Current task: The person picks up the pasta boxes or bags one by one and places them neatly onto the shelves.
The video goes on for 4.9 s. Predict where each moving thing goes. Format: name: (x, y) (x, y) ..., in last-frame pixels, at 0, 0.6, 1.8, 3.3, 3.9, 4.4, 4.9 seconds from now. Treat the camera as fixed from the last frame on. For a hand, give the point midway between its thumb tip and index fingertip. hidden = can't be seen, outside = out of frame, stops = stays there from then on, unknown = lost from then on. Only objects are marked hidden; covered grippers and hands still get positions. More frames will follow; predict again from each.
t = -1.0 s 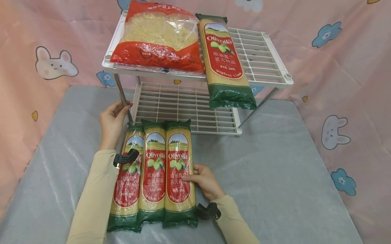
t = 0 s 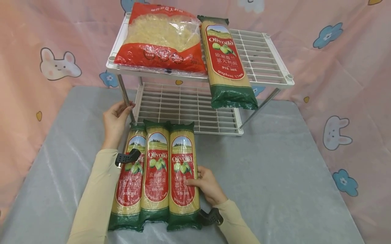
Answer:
green and yellow spaghetti pack: (183, 176) (194, 178) (241, 184) (304, 147) (299, 109) (287, 82) (275, 59)
right hand: (191, 177) (201, 178) (248, 183) (310, 147) (306, 112) (292, 83) (282, 63)

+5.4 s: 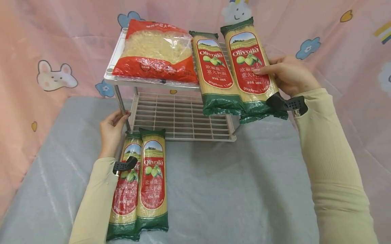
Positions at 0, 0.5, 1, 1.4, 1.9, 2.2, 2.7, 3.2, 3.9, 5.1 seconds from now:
right hand: (257, 69) (259, 74) (264, 75) (270, 79) (285, 88) (290, 101) (272, 127) (240, 145) (201, 166) (176, 175)

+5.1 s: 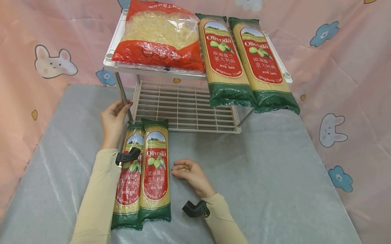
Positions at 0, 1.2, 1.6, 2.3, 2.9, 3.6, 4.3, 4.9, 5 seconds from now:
green and yellow spaghetti pack: (155, 170) (155, 170) (158, 171) (159, 170) (161, 169) (167, 162) (171, 149) (172, 132) (171, 130)
right hand: (179, 168) (168, 173) (166, 175) (167, 174) (170, 172) (176, 165) (179, 154) (180, 138) (180, 136)

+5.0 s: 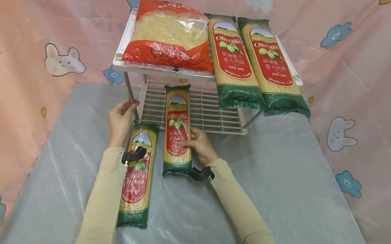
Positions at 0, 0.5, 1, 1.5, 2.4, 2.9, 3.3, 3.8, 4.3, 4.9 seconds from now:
green and yellow spaghetti pack: (177, 129) (176, 120) (174, 114) stops
right hand: (186, 136) (185, 125) (183, 118) (182, 116) (182, 118) (185, 119) (187, 121) (192, 125) (194, 134) (191, 146)

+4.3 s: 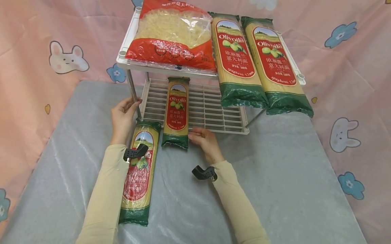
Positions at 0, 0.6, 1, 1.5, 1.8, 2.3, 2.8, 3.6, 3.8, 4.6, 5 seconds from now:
right hand: (196, 133) (193, 144) (186, 155) (167, 166) (163, 168) (156, 172) (155, 171) (150, 171) (150, 170) (151, 171) (156, 170)

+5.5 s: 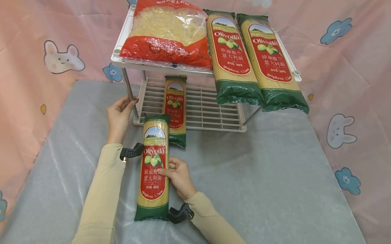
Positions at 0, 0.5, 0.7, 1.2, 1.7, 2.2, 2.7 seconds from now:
green and yellow spaghetti pack: (154, 167) (164, 161) (167, 159) (182, 150) (193, 145) (204, 133) (209, 122)
right hand: (165, 165) (175, 159) (179, 157) (193, 148) (204, 142) (215, 131) (221, 119)

